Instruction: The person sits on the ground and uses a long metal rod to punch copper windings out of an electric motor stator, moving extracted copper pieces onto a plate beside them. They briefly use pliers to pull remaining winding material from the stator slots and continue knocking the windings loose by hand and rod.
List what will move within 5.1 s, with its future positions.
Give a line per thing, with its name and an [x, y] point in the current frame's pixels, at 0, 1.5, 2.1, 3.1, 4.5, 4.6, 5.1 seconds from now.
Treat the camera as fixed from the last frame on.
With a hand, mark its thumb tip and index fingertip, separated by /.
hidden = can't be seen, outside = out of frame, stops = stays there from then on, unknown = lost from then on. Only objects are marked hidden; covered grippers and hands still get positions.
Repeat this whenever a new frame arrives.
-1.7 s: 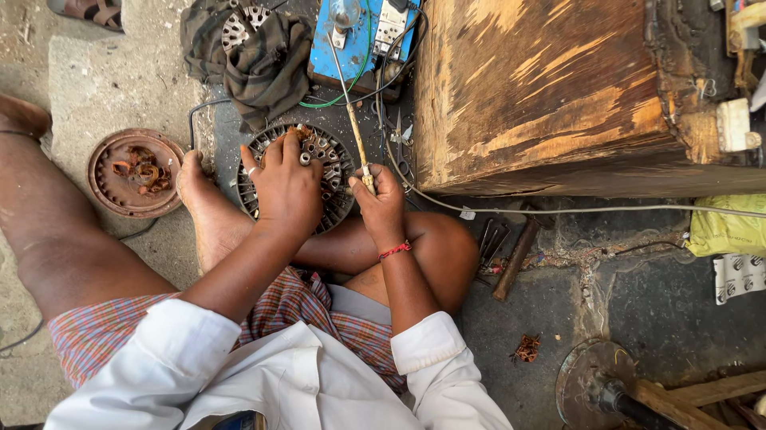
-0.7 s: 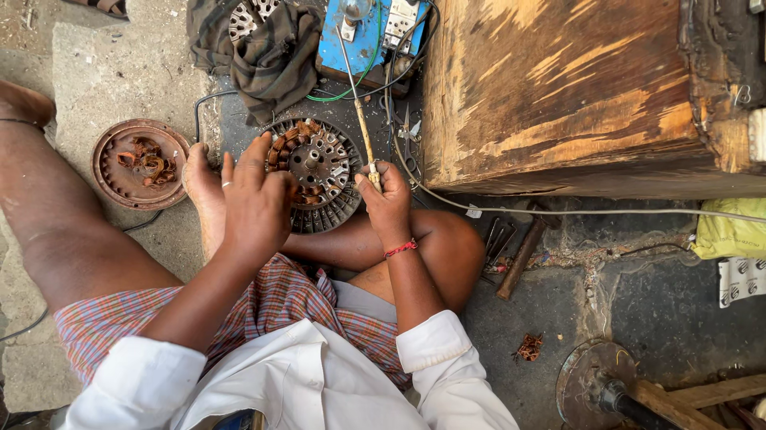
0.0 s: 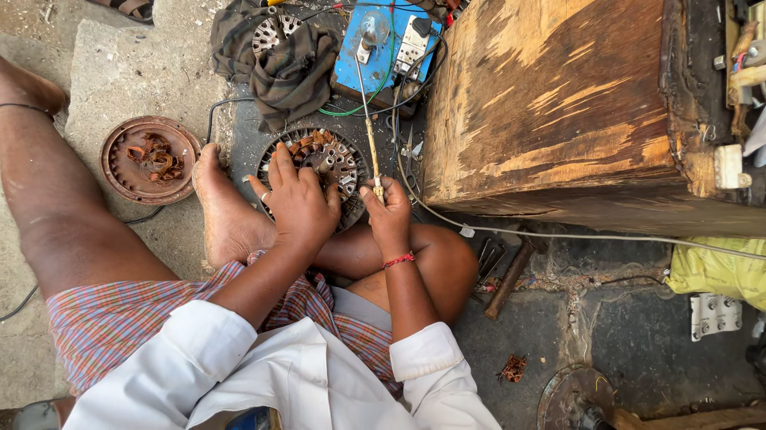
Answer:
long screwdriver with yellowish handle: [370, 131] [368, 130] [392, 125] [401, 252] [401, 237] [401, 235] [391, 236]
small copper coil piece: hidden [272, 182] [126, 136] hidden hidden hidden hidden
left hand: [335, 183]/[308, 174] [277, 172]/[279, 184] [129, 126]/[136, 139] [324, 217]/[322, 136] [329, 218]/[325, 144] stops
right hand: [362, 186]/[367, 180] [359, 185]/[365, 181] [377, 174]/[384, 170] [431, 300]/[432, 290] [441, 268]/[440, 262] [443, 270]/[441, 265] [431, 271]/[431, 263]

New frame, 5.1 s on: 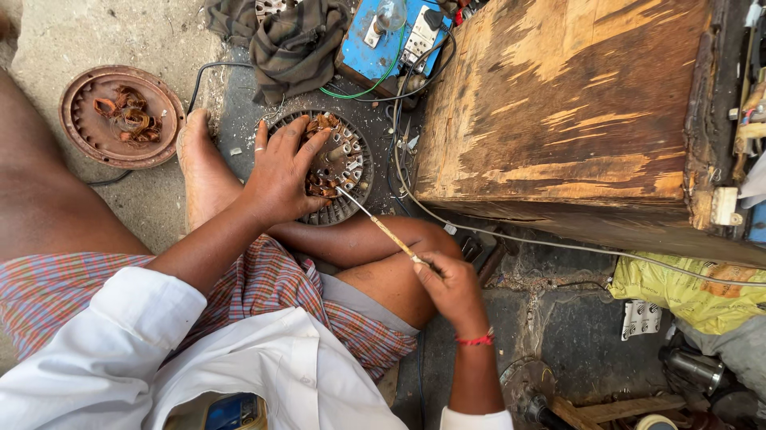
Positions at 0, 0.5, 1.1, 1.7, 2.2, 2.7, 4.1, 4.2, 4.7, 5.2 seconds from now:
long screwdriver with yellowish handle: [382, 226] [369, 236] [363, 223] [378, 200] [382, 210] [408, 220] [420, 201] [418, 203] [393, 223] [395, 222]
small copper coil piece: hidden hidden hidden hidden hidden hidden hidden hidden [317, 187] [301, 168]
left hand: [322, 205]/[326, 129] [325, 206]/[326, 130] [323, 202]/[326, 128] [340, 199]/[326, 145] [335, 180]/[328, 172] [277, 142]/[274, 142] [322, 182]/[309, 154] [319, 177]/[312, 163] [315, 181]/[302, 168] [324, 173]/[315, 171]
right hand: [418, 264]/[418, 257] [391, 282]/[395, 271] [387, 268]/[391, 258] [410, 233]/[417, 223] [420, 251]/[423, 234] [440, 268]/[443, 257] [430, 251]/[431, 242] [429, 253]/[428, 244] [411, 271]/[415, 261] [410, 270]/[414, 259]

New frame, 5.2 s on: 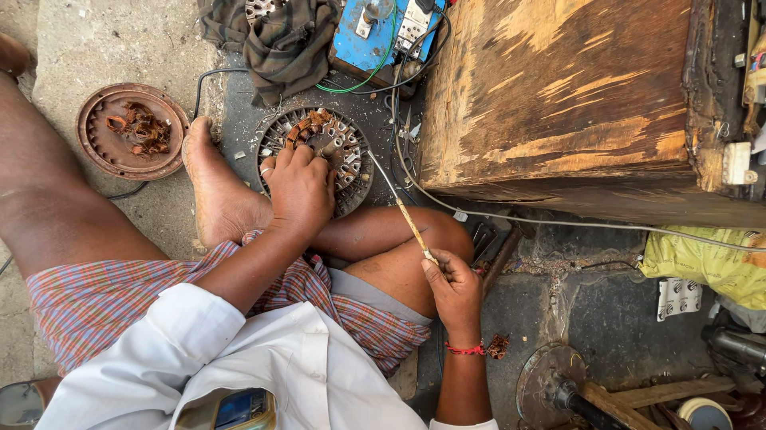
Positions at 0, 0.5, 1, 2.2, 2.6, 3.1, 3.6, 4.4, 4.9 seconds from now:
long screwdriver with yellowish handle: [407, 215] [403, 217] [419, 210] [378, 247] [375, 246] [367, 250] [373, 247] [364, 246] [356, 232]
small copper coil piece: [309, 169] [291, 152] [128, 113] hidden hidden hidden hidden hidden hidden
left hand: [333, 172]/[323, 170] [294, 147]/[286, 156] [137, 102]/[132, 101] [324, 199]/[332, 121] [325, 199]/[333, 122] [333, 200]/[331, 125] stops
right hand: [425, 263]/[429, 251] [425, 266]/[428, 256] [439, 257]/[441, 248] [404, 293]/[406, 283] [399, 291]/[401, 282] [378, 303]/[381, 295] [391, 299]/[396, 294] [373, 299]/[372, 292] [359, 282]/[361, 274]

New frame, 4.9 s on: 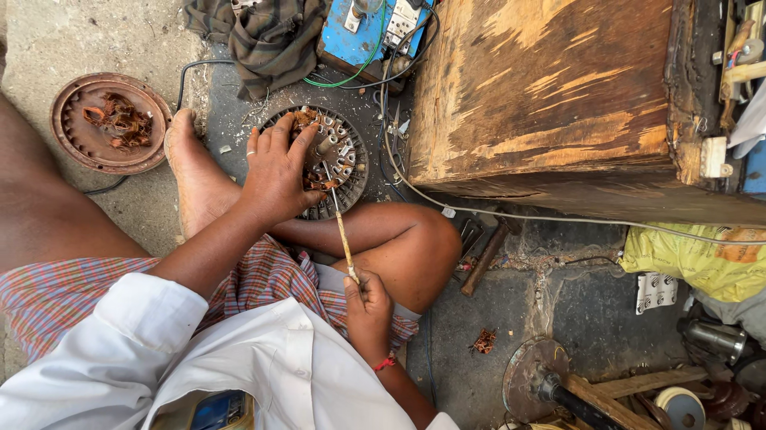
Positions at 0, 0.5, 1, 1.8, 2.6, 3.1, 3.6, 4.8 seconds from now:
long screwdriver with yellowish handle: [342, 229] [356, 216] [357, 199] [381, 213] [357, 164] [398, 231] [305, 85] [303, 81]
left hand: [323, 200]/[312, 122] [336, 196]/[326, 122] [350, 198]/[326, 138] [331, 180]/[322, 178] [330, 187]/[322, 175] [330, 187]/[324, 178] [325, 193]/[322, 187] [326, 196]/[322, 185]
right hand: [346, 279]/[348, 271] [394, 260]/[397, 253] [425, 232]/[430, 223] [422, 253]/[426, 243] [385, 215]/[386, 204] [418, 279]/[420, 273] [336, 145]/[340, 128] [336, 143]/[345, 131]

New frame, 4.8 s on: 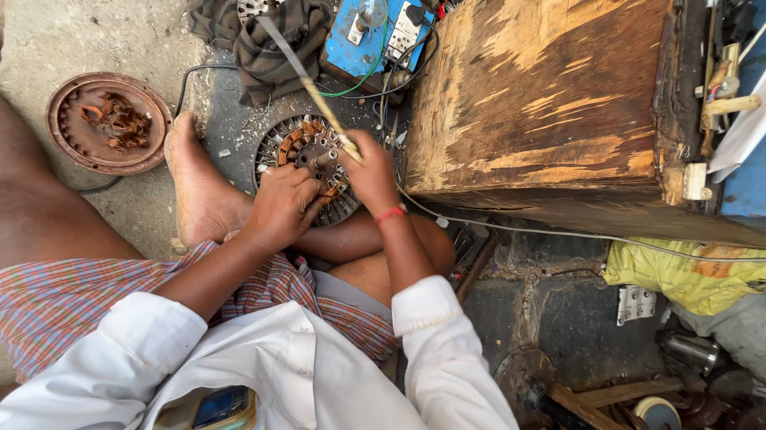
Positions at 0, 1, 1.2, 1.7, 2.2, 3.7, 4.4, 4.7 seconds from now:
long screwdriver with yellowish handle: [312, 92] [328, 245] [328, 245] [328, 245] [328, 245] [328, 245] [328, 245] [348, 239]
small copper coil piece: hidden hidden hidden [331, 204] [330, 208] [274, 221] [103, 127] hidden
left hand: [323, 203]/[320, 192] [319, 208]/[331, 132] [327, 208]/[338, 131] [330, 213]/[339, 136] [327, 219]/[343, 148] [275, 231]/[279, 218] [125, 122]/[80, 110] [266, 201]/[257, 183]
right hand: [334, 151]/[343, 139] [340, 200]/[325, 185] [340, 196]/[344, 193] [333, 199]/[347, 197] [334, 208]/[350, 206] [282, 223]/[289, 223] [386, 215]/[385, 205] [346, 213]/[363, 200]

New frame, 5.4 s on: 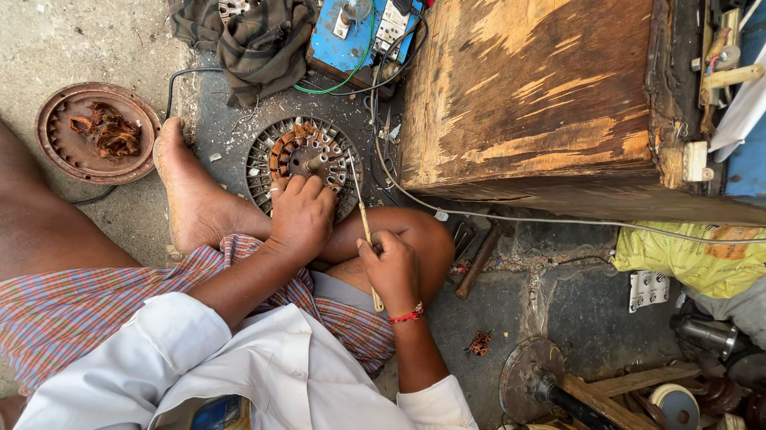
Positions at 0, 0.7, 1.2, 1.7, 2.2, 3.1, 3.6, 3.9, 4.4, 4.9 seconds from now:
long screwdriver with yellowish handle: [365, 225] [369, 217] [378, 218] [383, 221] [383, 219] [367, 223] [373, 252] [363, 262] [357, 252] [363, 246]
small copper coil piece: hidden hidden hidden [323, 186] [324, 182] [99, 129] hidden hidden hidden hidden
left hand: [328, 204]/[325, 205] [322, 208]/[316, 200] [306, 205]/[312, 192] [302, 200]/[309, 193] [306, 197]/[314, 186] [97, 125]/[91, 103] [301, 221]/[300, 133] [303, 217]/[313, 135] [309, 214]/[310, 135] [317, 216]/[307, 137]
right hand: [359, 241]/[371, 246] [368, 233]/[367, 239] [365, 237]/[365, 241] [358, 239]/[358, 244] [360, 238]/[360, 243] [403, 233]/[399, 237] [403, 292]/[397, 264] [385, 302]/[382, 278] [377, 293]/[375, 268] [388, 288]/[384, 264]

